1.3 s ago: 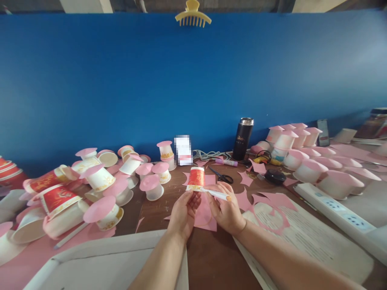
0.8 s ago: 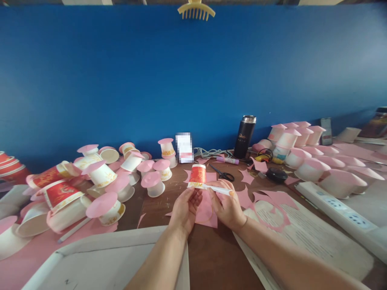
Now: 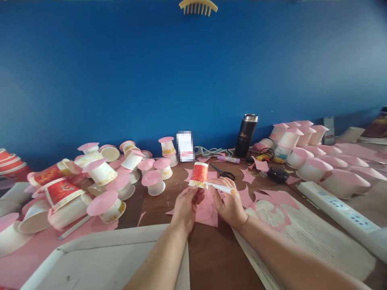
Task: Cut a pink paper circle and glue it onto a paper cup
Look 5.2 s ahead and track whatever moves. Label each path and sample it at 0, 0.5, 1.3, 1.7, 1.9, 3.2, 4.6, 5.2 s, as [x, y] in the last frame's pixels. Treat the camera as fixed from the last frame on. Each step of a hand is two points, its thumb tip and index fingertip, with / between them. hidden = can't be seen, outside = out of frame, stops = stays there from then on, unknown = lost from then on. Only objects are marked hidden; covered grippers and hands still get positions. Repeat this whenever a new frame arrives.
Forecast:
left hand: [198, 186]/[198, 186] [202, 186]/[202, 187] [205, 189]/[206, 192] [204, 190]/[206, 194] [203, 190]/[206, 194] [202, 189]/[205, 193] [201, 187]/[201, 189] [199, 186]/[199, 189]

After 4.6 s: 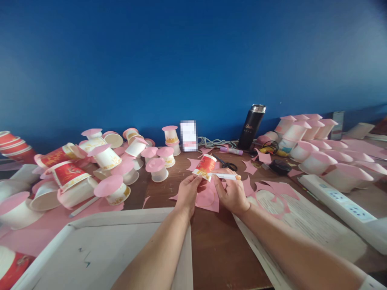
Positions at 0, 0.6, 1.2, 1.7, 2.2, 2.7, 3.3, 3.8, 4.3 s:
left hand: [204, 174]/[204, 177] [203, 174]/[202, 176] [202, 175]/[202, 176] [193, 173]/[195, 172] [196, 174]/[197, 173] [197, 174]/[198, 174] [196, 174]/[196, 173] [200, 173]/[199, 173] [202, 172]/[202, 175]

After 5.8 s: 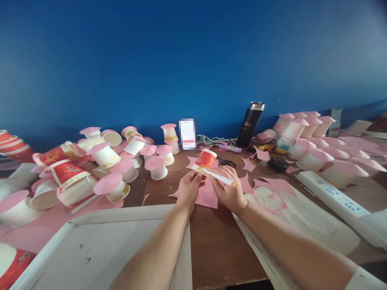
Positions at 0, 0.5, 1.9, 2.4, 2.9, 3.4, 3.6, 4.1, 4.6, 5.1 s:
left hand: [204, 172]/[205, 173] [204, 173]/[208, 176] [204, 173]/[208, 176] [205, 173]/[208, 177] [205, 171]/[206, 173] [203, 171]/[204, 173] [196, 170]/[196, 171] [200, 171]/[200, 171] stops

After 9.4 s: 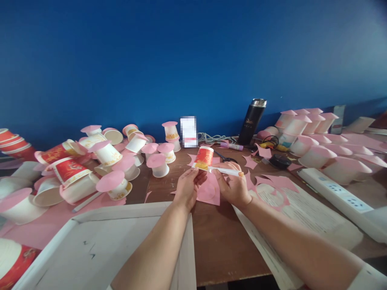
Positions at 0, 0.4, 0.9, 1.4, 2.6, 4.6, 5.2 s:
red and gold paper cup: [204, 158] [204, 158] [206, 158] [208, 160] [213, 170] [204, 171] [204, 171]
white glue tube with orange end: [229, 172] [227, 172] [227, 172] [226, 171] [228, 160] [231, 175] [231, 174]
left hand: [199, 167]/[200, 168] [200, 167]/[201, 169] [205, 168]/[206, 172] [206, 169]/[207, 171] [196, 164]/[212, 162] [197, 166]/[200, 160] [196, 167]/[201, 160]
right hand: [215, 170]/[211, 167] [215, 171]/[210, 168] [215, 170]/[209, 165] [215, 171]/[210, 166] [223, 157]/[220, 154] [220, 169]/[214, 162] [219, 169]/[213, 162]

